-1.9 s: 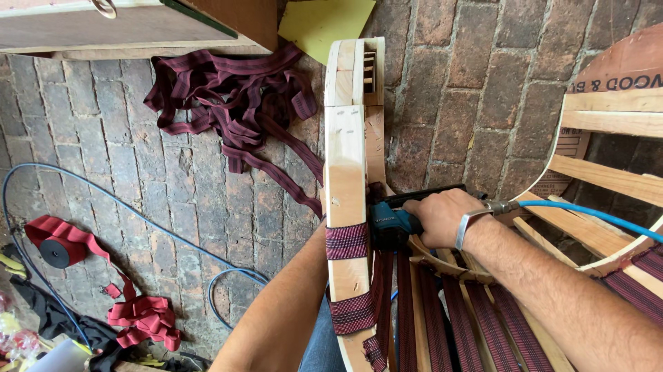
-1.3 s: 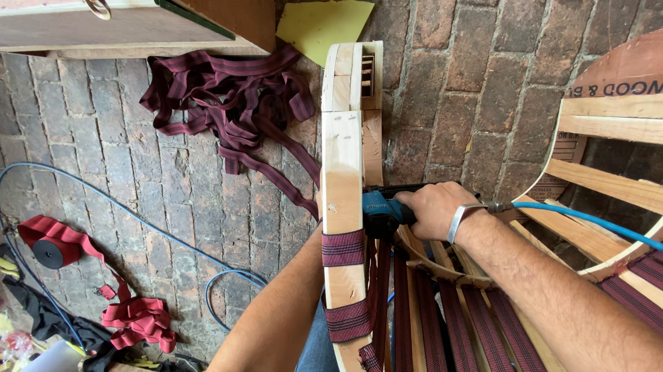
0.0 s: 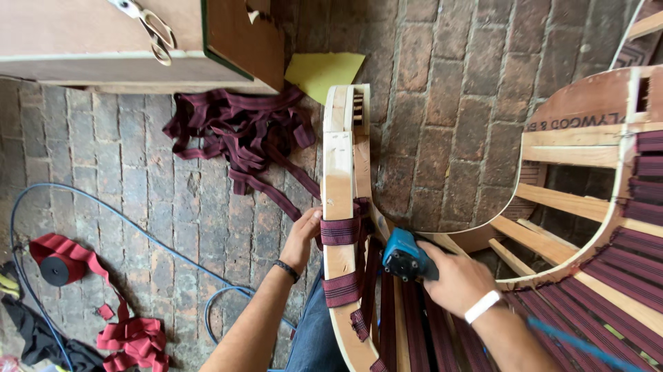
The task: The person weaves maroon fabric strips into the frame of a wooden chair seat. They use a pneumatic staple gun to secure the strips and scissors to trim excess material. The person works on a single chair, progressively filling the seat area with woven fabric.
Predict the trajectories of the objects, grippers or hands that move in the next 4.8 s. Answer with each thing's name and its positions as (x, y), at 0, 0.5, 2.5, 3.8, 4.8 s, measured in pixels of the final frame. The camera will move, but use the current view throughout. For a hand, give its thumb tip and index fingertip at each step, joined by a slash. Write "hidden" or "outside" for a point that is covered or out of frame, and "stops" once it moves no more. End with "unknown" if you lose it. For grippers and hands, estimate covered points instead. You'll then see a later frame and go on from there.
blue pneumatic staple gun: (410, 258) (411, 346) hidden (347, 329) (316, 275)
maroon webbing strip: (342, 289) (342, 289) (342, 289) (342, 289) (369, 252)
maroon webbing strip: (340, 230) (328, 277) outside stops
left hand: (317, 213)/(331, 211) (320, 245)/(306, 248) (352, 228)/(351, 207) (313, 250)/(312, 267) (317, 259)/(322, 262)
right hand: (430, 282)/(420, 242) (401, 350)/(427, 308) outside (319, 312)/(310, 321) (290, 275)/(307, 283)

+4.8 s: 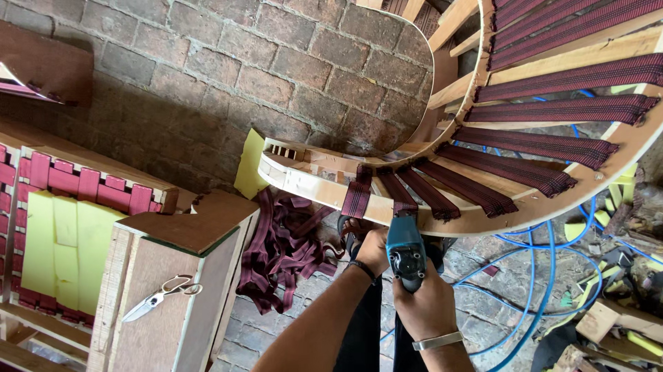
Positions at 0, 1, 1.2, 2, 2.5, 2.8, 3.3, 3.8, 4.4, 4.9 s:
blue pneumatic staple gun: (406, 253) (403, 249) (398, 241) (401, 249) (412, 244) (406, 246) (384, 243) (382, 241) (372, 240) (361, 236)
maroon webbing strip: (356, 197) (356, 197) (374, 191) (362, 190) (336, 177) (347, 183) (371, 188) (382, 188) (384, 190) (356, 187)
left hand: (405, 246)/(409, 242) (335, 218)/(342, 215) (354, 168)/(347, 163) (378, 167)/(381, 170) (378, 199)/(386, 213) (376, 217)/(379, 235) (377, 221)/(374, 222) (384, 231)/(383, 227) (382, 233)/(381, 230) (368, 220)/(365, 218)
right hand: (398, 275)/(410, 263) (398, 272)/(412, 252) (395, 269)/(407, 242) (396, 273)/(409, 243) (395, 261)/(409, 253) (395, 261)/(408, 251) (372, 260)/(386, 245) (375, 259)/(386, 246) (366, 261)/(381, 241) (357, 261)/(372, 234)

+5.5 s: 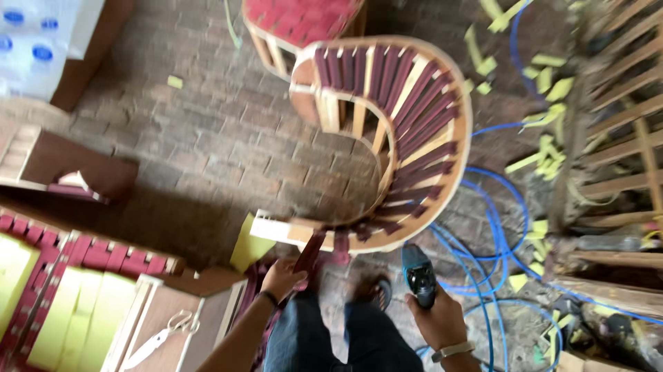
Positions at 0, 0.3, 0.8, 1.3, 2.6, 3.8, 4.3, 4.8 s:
blue pneumatic staple gun: (418, 277) (469, 302) (631, 310) outside hidden hidden hidden hidden
large scissors with brass handles: (164, 336) (164, 336) (164, 336) (164, 336) (164, 336) (243, 293) (391, 223) (450, 210)
maroon webbing strip: (341, 244) (341, 244) (341, 244) (341, 244) (341, 244) (341, 244) (341, 244) (390, 208)
maroon webbing strip: (310, 251) (315, 272) (362, 264) (345, 244) (374, 225) stops
left hand: (306, 272)/(298, 259) (324, 287)/(303, 273) (375, 287)/(370, 278) (378, 269)/(380, 271) (285, 325)/(285, 322) (254, 300)/(261, 297) (426, 243)/(423, 234) (402, 232)/(391, 240)
right hand: (408, 295)/(421, 284) (459, 325)/(476, 318) (603, 333)/(628, 324) outside (359, 295)/(351, 282) (345, 305)/(342, 297) (430, 265)/(430, 272) (487, 217)/(509, 228)

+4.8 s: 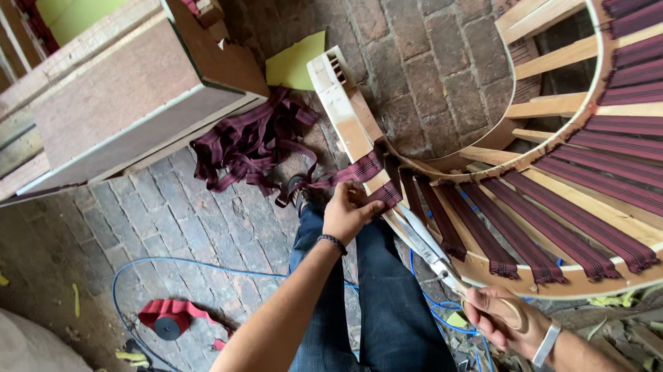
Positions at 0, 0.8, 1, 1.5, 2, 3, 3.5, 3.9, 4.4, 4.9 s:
large scissors with brass handles: (448, 274) (429, 253) (425, 249) (421, 234) (419, 229) (398, 220) (336, 193) (178, 117) (68, 101) (68, 101)
maroon webbing strip: (384, 196) (376, 203) (374, 205) (357, 201) (351, 203) (351, 205) (308, 207) (248, 206) (223, 197) (284, 202)
maroon webbing strip: (365, 167) (365, 167) (365, 167) (364, 175) (360, 176) (358, 181) (318, 185) (259, 182) (231, 178) (236, 168)
left hand: (380, 204)/(364, 195) (375, 204)/(375, 212) (375, 207)/(374, 216) (362, 185)/(350, 173) (356, 183)/(357, 186) (356, 185)/(359, 187) (314, 187)/(317, 200) (260, 185)/(262, 199) (239, 181)/(242, 196) (284, 178)/(290, 187)
right hand: (473, 290)/(477, 320) (446, 277)/(458, 294) (439, 275)/(451, 291) (448, 253)/(455, 280) (449, 248)/(461, 269) (421, 248)/(435, 264) (353, 236)/(367, 248) (249, 149)/(272, 139) (216, 133)/(207, 120) (297, 208)/(306, 193)

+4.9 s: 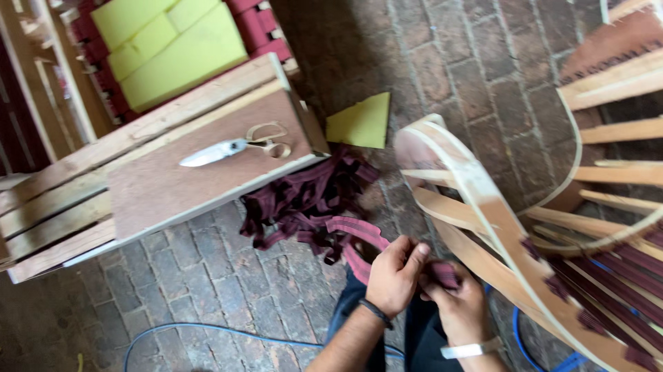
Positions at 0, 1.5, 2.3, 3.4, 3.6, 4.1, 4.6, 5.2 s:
maroon webbing strip: (440, 276) outside outside outside (522, 347) outside outside outside
maroon webbing strip: (363, 232) outside outside (523, 336) (518, 315) (609, 357) (601, 290) (611, 109)
left hand: (424, 245)/(422, 253) outside outside outside outside/(525, 368) outside outside outside
right hand: (422, 274)/(426, 256) outside outside outside outside outside outside outside

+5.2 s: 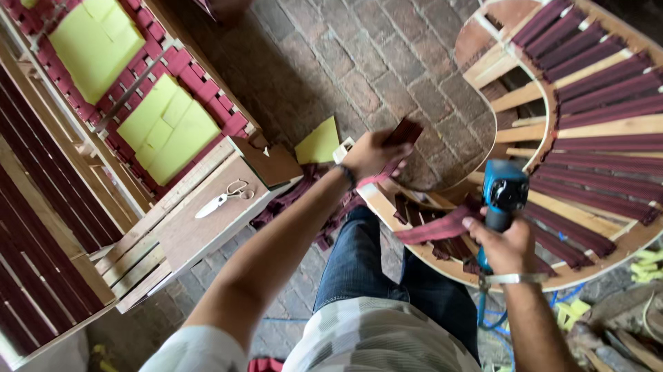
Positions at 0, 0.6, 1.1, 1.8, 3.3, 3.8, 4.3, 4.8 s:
blue pneumatic staple gun: (502, 196) (440, 149) (409, 162) (389, 179) (403, 189) (399, 188) (395, 186) (400, 188)
maroon webbing strip: (437, 227) (405, 199) (387, 206) (384, 220) (379, 236) (381, 231) (381, 220) (376, 196)
maroon webbing strip: (399, 139) (341, 172) (361, 168) stops
left hand: (410, 152)/(409, 146) (381, 144)/(378, 141) (390, 215)/(374, 207) (362, 196)/(365, 195) (387, 196)/(365, 178) (384, 195)/(375, 179) (361, 203)/(361, 201) (376, 194)/(360, 189)
right hand: (468, 225)/(482, 218) (430, 172)/(439, 172) (401, 178)/(404, 175) (390, 196)/(399, 191) (414, 190)/(407, 184) (415, 185)/(406, 181) (411, 183)/(400, 181) (415, 183)/(406, 181)

